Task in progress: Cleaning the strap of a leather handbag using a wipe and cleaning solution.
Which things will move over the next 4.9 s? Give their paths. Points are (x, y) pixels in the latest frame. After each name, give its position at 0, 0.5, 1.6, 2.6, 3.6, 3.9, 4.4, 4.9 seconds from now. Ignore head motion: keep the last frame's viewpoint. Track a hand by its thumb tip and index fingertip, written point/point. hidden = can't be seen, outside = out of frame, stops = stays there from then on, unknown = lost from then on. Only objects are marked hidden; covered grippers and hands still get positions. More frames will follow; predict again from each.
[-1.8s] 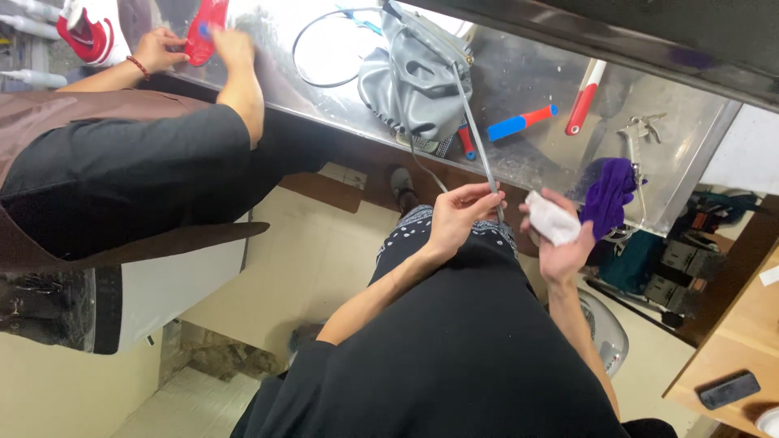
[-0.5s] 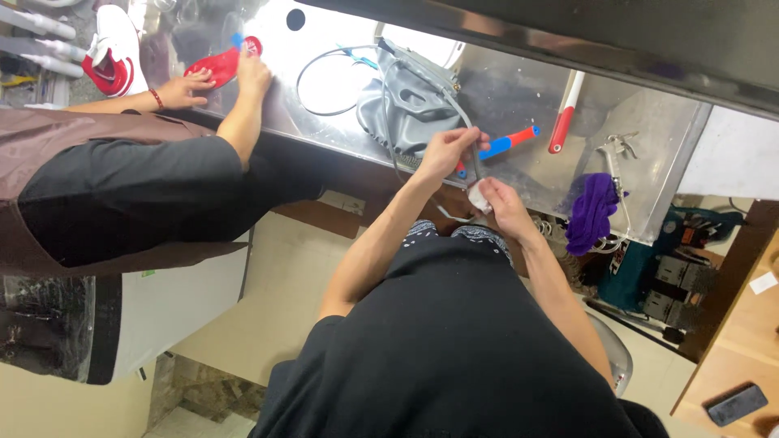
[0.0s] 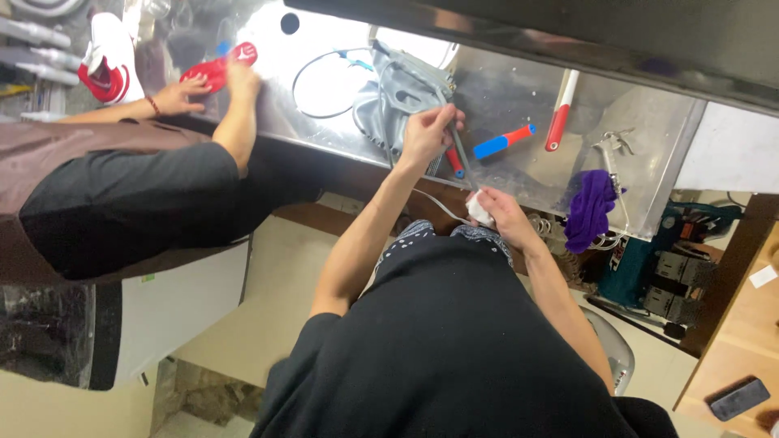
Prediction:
grey leather handbag with thin strap: (405, 105) (392, 107) (401, 117) (380, 114) (391, 129) (393, 122) (389, 120) (389, 118)
white wipe: (480, 208) (511, 236) (541, 244) (416, 180) (431, 183) (431, 171) (420, 160) (423, 145)
left hand: (450, 107)/(461, 116) (436, 89)/(448, 95) (446, 172)/(453, 161) (402, 196)/(405, 196) (431, 191)/(428, 184) (437, 187)/(431, 181) (426, 172)/(424, 171) (415, 175)/(413, 176)
right hand: (480, 195)/(468, 204) (512, 223)/(501, 230) (538, 245)/(536, 230) (424, 158)/(405, 167) (428, 183)/(439, 165) (430, 178)/(430, 163) (431, 146)/(412, 157) (429, 127)/(415, 142)

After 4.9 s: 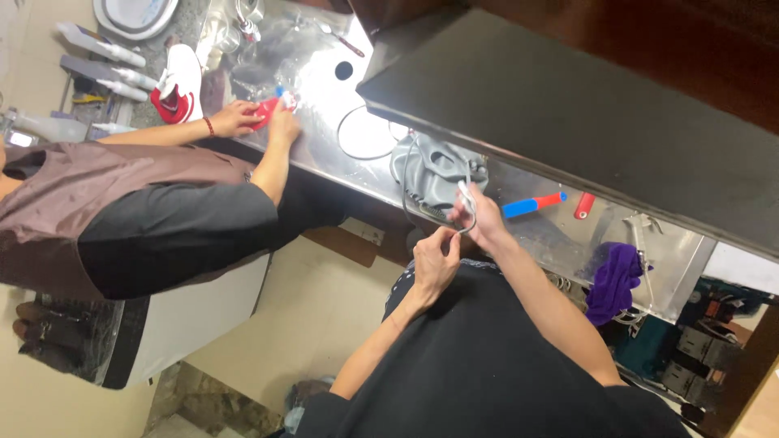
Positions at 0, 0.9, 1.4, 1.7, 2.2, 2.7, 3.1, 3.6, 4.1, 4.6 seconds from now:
white wipe: (466, 198) (486, 235) (461, 201) (458, 200) (458, 202) (452, 201) (464, 211) (461, 227) (469, 228) (471, 225)
left hand: (457, 232)/(455, 233) (468, 192)/(473, 198) (455, 219)/(456, 217) (454, 222)/(455, 218) (453, 219)/(454, 217) (451, 218)/(455, 218) (451, 220)/(458, 225) (448, 213)/(454, 221) (454, 215)/(457, 212) (452, 215)/(452, 207)
right hand: (475, 183)/(459, 194) (500, 227)/(480, 227) (465, 185)/(449, 191) (463, 185)/(442, 193) (465, 187)/(446, 192) (458, 191)/(440, 196) (472, 192)/(455, 193) (459, 210)/(452, 203) (462, 211)/(463, 209) (461, 210)/(462, 209)

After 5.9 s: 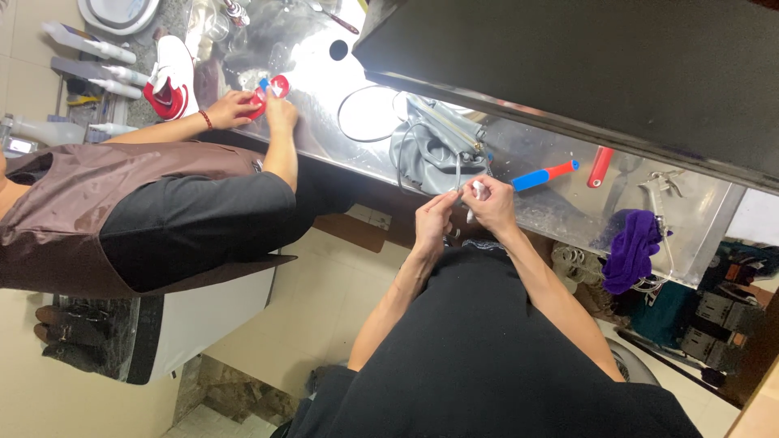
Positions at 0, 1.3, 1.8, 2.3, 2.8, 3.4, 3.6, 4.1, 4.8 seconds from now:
white wipe: (476, 195) (484, 211) (484, 214) (481, 212) (474, 202) (471, 196) (472, 196) (478, 194) (484, 195)

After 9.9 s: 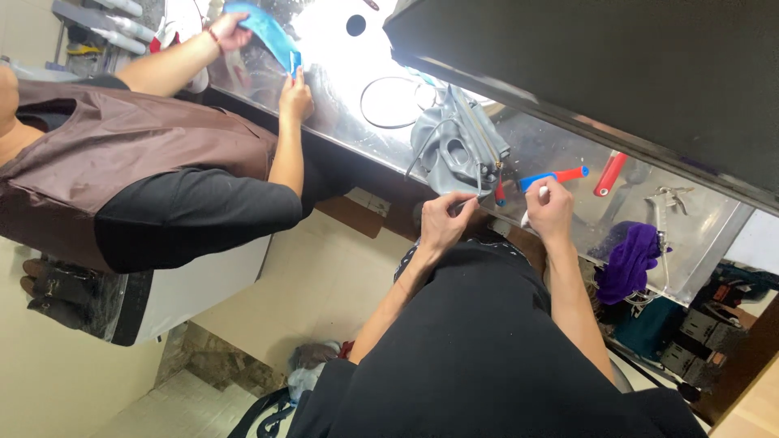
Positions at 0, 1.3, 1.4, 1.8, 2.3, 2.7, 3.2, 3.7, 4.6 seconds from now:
white wipe: (538, 200) (533, 217) (532, 216) (535, 218) (530, 218) (532, 220) (532, 219) (528, 218) (502, 198)
left hand: (474, 200)/(472, 194) (488, 198)/(493, 194) (487, 198)/(493, 194) (489, 200)/(494, 196) (502, 197)/(509, 196) (504, 201)/(509, 199) (504, 202)/(509, 202) (503, 202)/(505, 199) (478, 190)/(479, 182)
right hand: (532, 186)/(533, 190) (528, 191)/(536, 181) (527, 192)/(537, 181) (527, 194)/(541, 181) (515, 197)/(519, 184) (514, 201)/(518, 189) (524, 190)/(517, 198) (519, 190)/(515, 179) (486, 186)/(488, 183)

